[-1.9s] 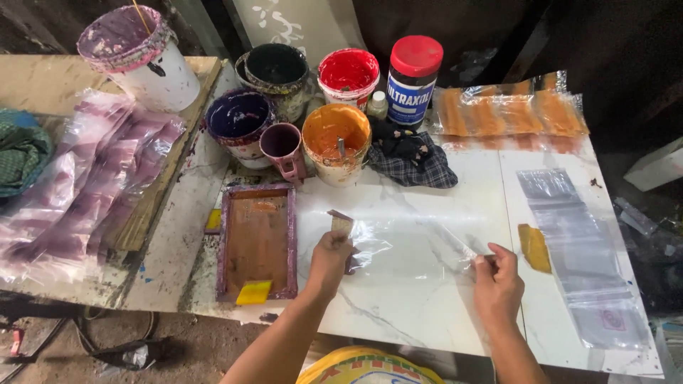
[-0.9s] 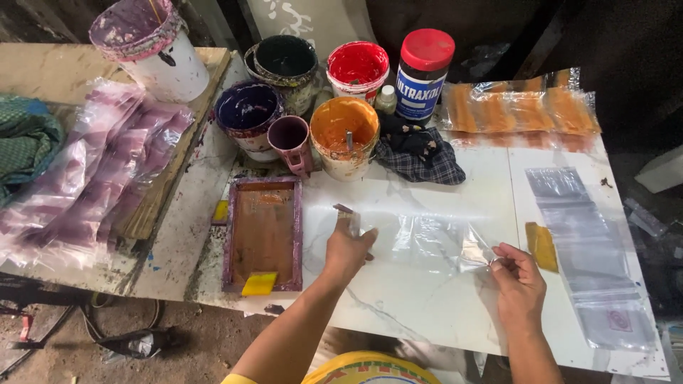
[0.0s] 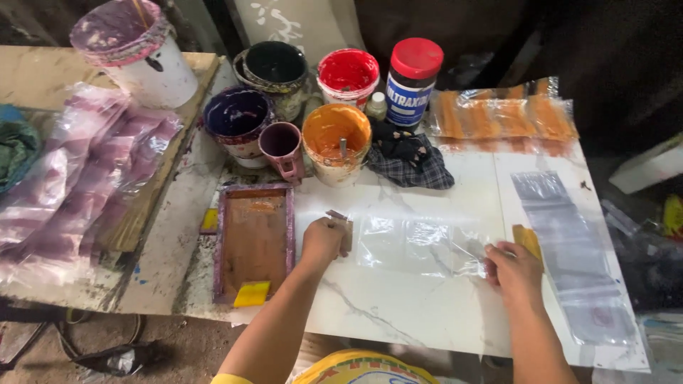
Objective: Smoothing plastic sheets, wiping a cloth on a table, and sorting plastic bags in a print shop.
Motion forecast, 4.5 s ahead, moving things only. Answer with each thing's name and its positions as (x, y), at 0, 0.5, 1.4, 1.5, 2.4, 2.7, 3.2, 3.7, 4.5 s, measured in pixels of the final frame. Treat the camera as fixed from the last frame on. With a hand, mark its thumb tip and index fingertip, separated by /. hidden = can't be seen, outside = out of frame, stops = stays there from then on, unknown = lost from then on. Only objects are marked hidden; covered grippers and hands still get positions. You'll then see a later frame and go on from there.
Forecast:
left hand: (341, 235)/(339, 230) (346, 229)/(342, 224) (343, 219)/(348, 225) (340, 219)/(348, 225) (345, 222)/(348, 224) (338, 220)/(338, 220) (347, 222)/(346, 224) (340, 232)/(340, 229) (342, 246)/(342, 244)
right hand: (487, 250)/(498, 248) (483, 249)/(489, 244) (499, 236)/(491, 247) (498, 236)/(490, 246) (495, 236)/(487, 245) (498, 236)/(491, 244) (489, 235)/(485, 245) (497, 245)/(491, 253) (495, 254)/(490, 260)

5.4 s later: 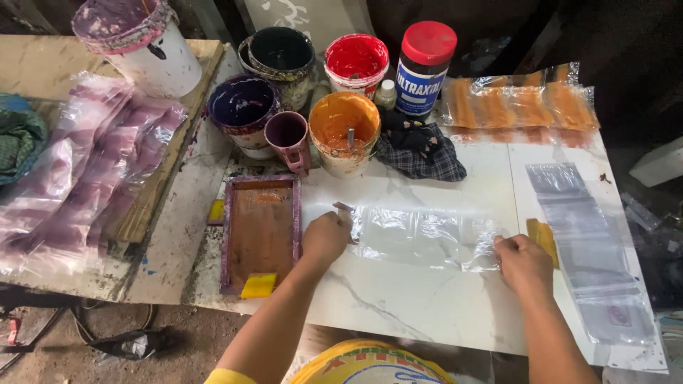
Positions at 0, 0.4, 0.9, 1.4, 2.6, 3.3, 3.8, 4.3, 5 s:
clear plastic sheet: (422, 238) (411, 236) (399, 234) (399, 236) (398, 233) (397, 233) (399, 231) stops
left hand: (340, 224)/(337, 222) (335, 219)/(334, 224) (323, 216)/(319, 221) (323, 224)/(324, 222) (393, 262)/(375, 228) (397, 264)/(372, 226) (408, 248)/(396, 218) (442, 277)/(437, 237) (377, 238)/(354, 207)
right hand: (499, 243)/(500, 252) (491, 249)/(492, 248) (474, 247)/(477, 245) (478, 248)/(485, 236) (479, 259)/(481, 244) (451, 271)/(471, 243) (418, 241)/(427, 203) (486, 243)/(488, 211) (501, 244)/(503, 215)

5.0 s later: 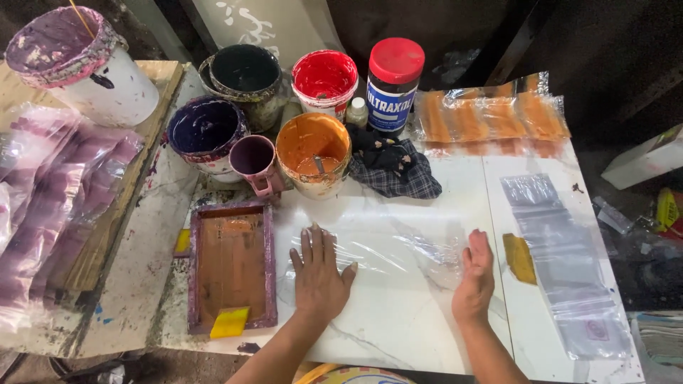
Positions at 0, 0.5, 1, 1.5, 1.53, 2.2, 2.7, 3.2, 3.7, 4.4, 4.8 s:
left hand: (354, 264)/(329, 233) (380, 278)/(357, 241) (368, 278)/(342, 240) (363, 282)/(334, 247) (361, 283)/(332, 250) (352, 287)/(327, 254) (340, 285)/(317, 256) (335, 278)/(314, 253) (337, 281)/(319, 253) stops
right hand: (478, 270)/(480, 235) (408, 273)/(427, 239) (442, 285)/(465, 250) (441, 293)/(457, 264) (442, 293)/(458, 264) (449, 288)/(466, 269) (448, 283)/(465, 275) (438, 284)/(444, 273) (442, 283)/(450, 265) (464, 278)/(471, 261) (455, 277)/(465, 253)

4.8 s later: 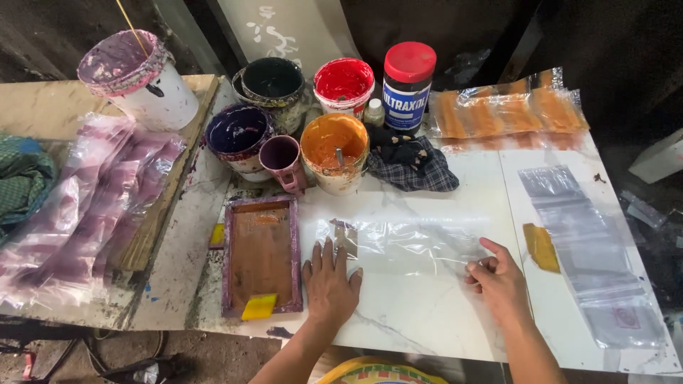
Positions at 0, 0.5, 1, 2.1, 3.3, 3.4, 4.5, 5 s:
left hand: (355, 271)/(342, 246) (355, 271)/(342, 246) (338, 261)/(339, 245) (330, 275)/(334, 252) (388, 284)/(373, 251) (389, 282)/(375, 250) (391, 262)/(377, 234) (366, 252)/(355, 227)
right hand: (471, 265)/(480, 243) (472, 259)/(470, 244) (480, 255)/(475, 245) (481, 270)/(484, 260) (475, 257)/(470, 246) (475, 253)/(471, 242) (421, 262)/(449, 229) (463, 260)/(490, 232)

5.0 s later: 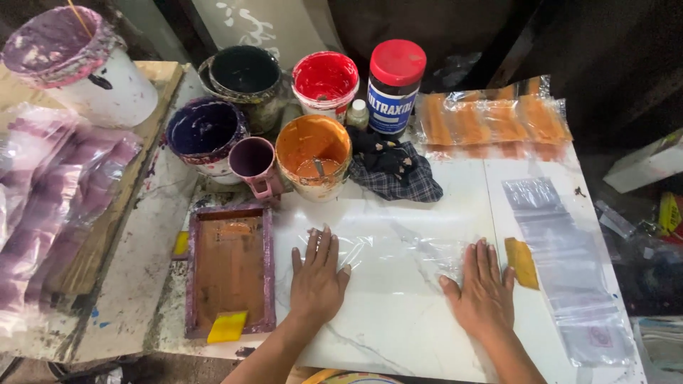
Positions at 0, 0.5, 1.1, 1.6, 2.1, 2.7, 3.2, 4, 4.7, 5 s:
yellow squeegee: (227, 326) (227, 326) (227, 326) (227, 326) (227, 326) (227, 326) (227, 326) (227, 326) (234, 327) (241, 348)
left hand: (345, 265)/(334, 237) (335, 268)/(330, 244) (336, 265)/(325, 240) (334, 265)/(327, 241) (336, 268)/(332, 244) (337, 270)/(331, 246) (279, 302)/(264, 284) (204, 309)/(182, 296) (190, 296)/(199, 295) (193, 319)/(190, 310)
right hand: (445, 273)/(473, 244) (437, 300)/(456, 262) (442, 295)/(462, 262) (449, 257)/(464, 236) (449, 262)/(460, 243) (448, 263)/(459, 244) (422, 276)/(428, 257) (315, 284)/(312, 265) (273, 301)/(274, 292) (279, 316)/(279, 295)

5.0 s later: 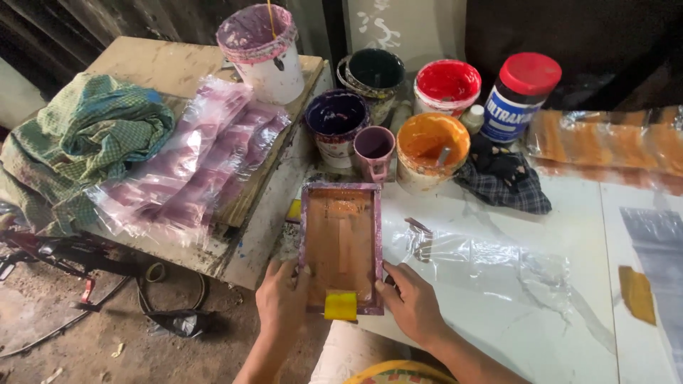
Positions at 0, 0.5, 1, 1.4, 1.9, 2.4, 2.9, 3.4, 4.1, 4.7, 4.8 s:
purple screen printing frame: (341, 247) (444, 277) (525, 282) (530, 280) (536, 278) (574, 284) (575, 290) (565, 287) (558, 283) stops
yellow squeegee: (340, 305) (440, 339) (517, 339) (521, 336) (528, 336) (568, 344) (574, 353) (563, 348) (560, 345) stops
left hand: (305, 270)/(299, 263) (397, 295)/(398, 287) (482, 294)/(478, 292) (485, 291)/(481, 289) (493, 294)/(487, 289) (515, 300)/(519, 298) (526, 309)/(523, 303) (520, 308)/(516, 297) (517, 306)/(509, 293) stops
right hand: (380, 285)/(379, 268) (490, 323)/(488, 307) (571, 334)/(569, 320) (575, 332)/(575, 317) (582, 335)/(582, 314) (629, 340)/(623, 319) (632, 346)/(625, 327) (619, 342)/(614, 323) (613, 337)/(610, 320) stops

